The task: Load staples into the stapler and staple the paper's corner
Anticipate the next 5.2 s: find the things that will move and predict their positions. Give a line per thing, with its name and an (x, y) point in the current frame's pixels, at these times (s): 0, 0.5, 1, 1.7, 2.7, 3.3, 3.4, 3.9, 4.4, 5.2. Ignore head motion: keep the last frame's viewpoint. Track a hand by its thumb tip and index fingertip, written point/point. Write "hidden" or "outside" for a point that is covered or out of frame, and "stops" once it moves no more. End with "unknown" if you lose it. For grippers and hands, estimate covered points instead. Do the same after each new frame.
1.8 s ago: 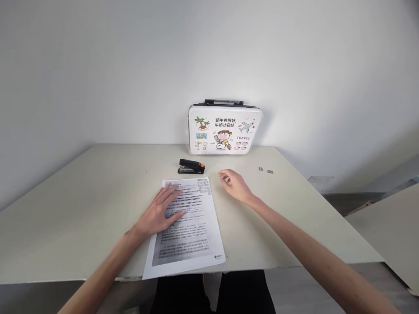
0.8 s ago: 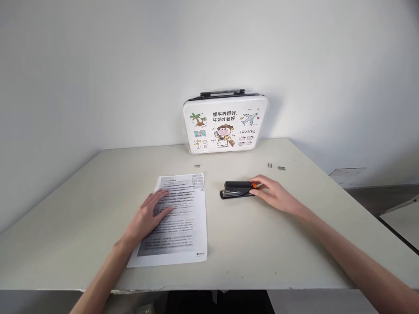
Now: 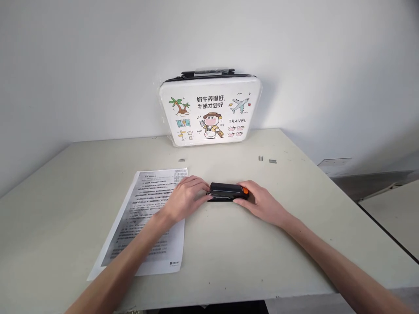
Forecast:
black stapler with orange button: (228, 192) (230, 192) (230, 192) (228, 191) (222, 204) (223, 202) (223, 203) (223, 205) (227, 203) (214, 207)
printed paper sheets: (149, 218) (149, 218) (149, 218) (149, 218) (149, 218) (152, 218) (152, 227) (162, 250) (179, 248) (183, 256)
silver staple strip: (182, 160) (185, 156) (194, 168) hidden hidden hidden hidden hidden hidden hidden
left hand: (211, 197)/(209, 195) (186, 166)/(188, 161) (191, 167)/(196, 167) (202, 191)/(205, 190) (215, 219)/(207, 207) (171, 255)/(174, 211) (165, 292)/(169, 229) (164, 303)/(193, 269) (199, 256)/(200, 213) (216, 221)/(214, 189)
right hand: (237, 197)/(236, 190) (238, 201)/(238, 195) (239, 201)/(239, 194) (237, 200)/(237, 195) (234, 208)/(230, 203) (234, 205)/(229, 199) (234, 205)/(230, 200) (233, 207)/(230, 200) (234, 207)/(232, 201) (208, 181)/(206, 191)

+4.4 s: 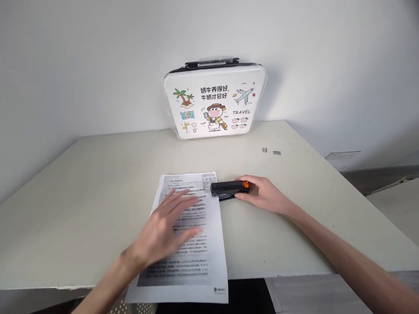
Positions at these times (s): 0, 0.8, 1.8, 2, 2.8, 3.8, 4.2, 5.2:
black stapler with orange button: (230, 189) (221, 192) (217, 196) (217, 197) (218, 197) (229, 189) (230, 190) (240, 179)
printed paper sheets: (184, 231) (188, 239) (188, 240) (188, 239) (189, 238) (189, 234) (186, 237) (180, 228)
left hand: (203, 237)/(204, 199) (219, 208)/(217, 178) (217, 208)/(215, 180) (218, 207)/(215, 179) (218, 207)/(214, 179) (217, 207)/(216, 180) (216, 207)/(214, 177) (210, 193)/(212, 176)
right hand: (237, 195)/(234, 189) (211, 168)/(210, 179) (202, 177)/(201, 183) (203, 177)/(202, 184) (206, 177)/(204, 183) (200, 178)/(198, 176) (227, 194)/(230, 188) (239, 182)/(242, 177)

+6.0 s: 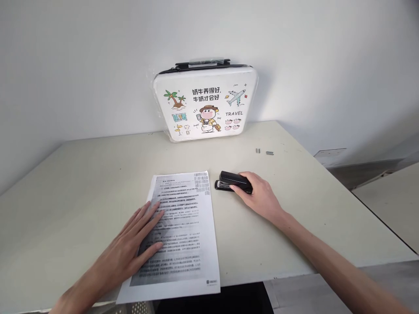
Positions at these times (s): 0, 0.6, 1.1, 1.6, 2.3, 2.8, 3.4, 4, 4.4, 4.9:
black stapler with orange button: (234, 182) (235, 181) (249, 178) (247, 166) (203, 180) (204, 180) (204, 180) (199, 187) (200, 186) (208, 178)
printed paper sheets: (176, 230) (183, 206) (251, 209) (290, 201) (286, 205) stops
left hand: (158, 243)/(163, 212) (171, 218)/(173, 191) (243, 222)/(240, 198) (253, 210)/(260, 200) (172, 173)/(178, 178) (163, 169)/(170, 173) (162, 168)/(170, 173) (171, 173)/(185, 176) (173, 175)/(184, 176) (180, 182)/(185, 172)
right hand: (234, 185)/(237, 182) (235, 185)/(239, 182) (248, 182)/(253, 178) (246, 170)/(251, 166) (201, 183)/(202, 178) (219, 172)/(212, 170) (209, 179)/(209, 175) (213, 186)/(197, 192) (212, 186)/(197, 193) (221, 181)/(206, 181)

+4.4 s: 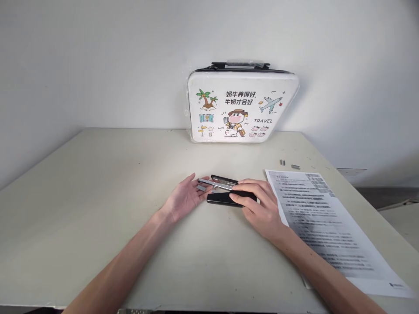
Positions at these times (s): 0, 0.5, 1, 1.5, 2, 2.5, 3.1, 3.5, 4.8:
black stapler with orange button: (230, 192) (237, 183) (236, 185) (211, 161) (197, 156) (198, 151) stops
printed paper sheets: (322, 227) (322, 227) (322, 227) (322, 227) (322, 227) (322, 227) (322, 227) (315, 222) (311, 220)
silver staple strip: (202, 188) (197, 187) (192, 187) (191, 185) (191, 185) (232, 174) (274, 162) stops
left hand: (197, 175)/(209, 177) (207, 185)/(211, 174) (198, 177)/(201, 175) (183, 173)/(192, 174) (180, 173)/(193, 171) (187, 170)/(199, 168) (186, 171)/(196, 170) (190, 171)/(198, 172) (194, 169)/(201, 169)
right hand: (245, 194)/(230, 200) (253, 190)/(241, 188) (241, 188)/(240, 185) (206, 165)/(211, 160) (196, 160)/(198, 152) (212, 178)/(211, 176) (277, 163)/(277, 163) (319, 233)/(312, 220) (348, 239)/(346, 219)

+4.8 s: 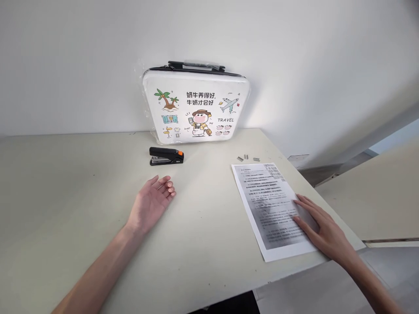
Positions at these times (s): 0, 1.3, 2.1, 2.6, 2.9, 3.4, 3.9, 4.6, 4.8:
printed paper sheets: (272, 208) (228, 231) (197, 234) (163, 235) (153, 232) stops
left hand: (160, 179)/(167, 178) (162, 179)/(167, 179) (197, 211)/(199, 203) (174, 209)/(175, 185) (156, 208)/(160, 185) (107, 256)/(101, 227) (106, 255)/(101, 228) (104, 257)/(106, 230) (102, 257)/(106, 230)
right hand: (296, 219)/(294, 202) (254, 240)/(249, 214) (221, 242)/(218, 216) (206, 243)/(199, 220) (205, 246)/(202, 220) (209, 269)/(204, 235) (207, 275)/(204, 237) (209, 268)/(203, 238) (209, 266)/(202, 238)

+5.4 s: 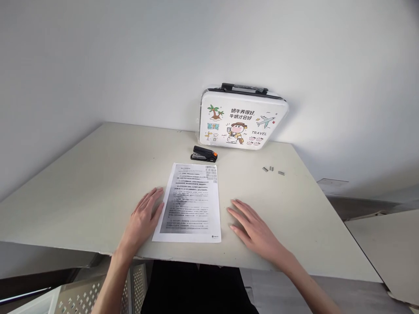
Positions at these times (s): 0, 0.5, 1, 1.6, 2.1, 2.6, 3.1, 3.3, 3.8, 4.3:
black stapler with orange button: (204, 154) (204, 154) (204, 154) (204, 154) (204, 154) (205, 153) (204, 153) (204, 153) (198, 153) (189, 154)
silver staple strip: (282, 173) (282, 173) (281, 171) (271, 169) stops
right hand: (234, 227)/(227, 210) (230, 192)/(224, 185) (272, 179)/(279, 171) (263, 168)/(268, 160) (255, 167)/(257, 158) (209, 156)/(210, 150) (253, 165)/(259, 157) (231, 160)/(231, 153) (212, 160)/(204, 152) (210, 154)/(204, 151)

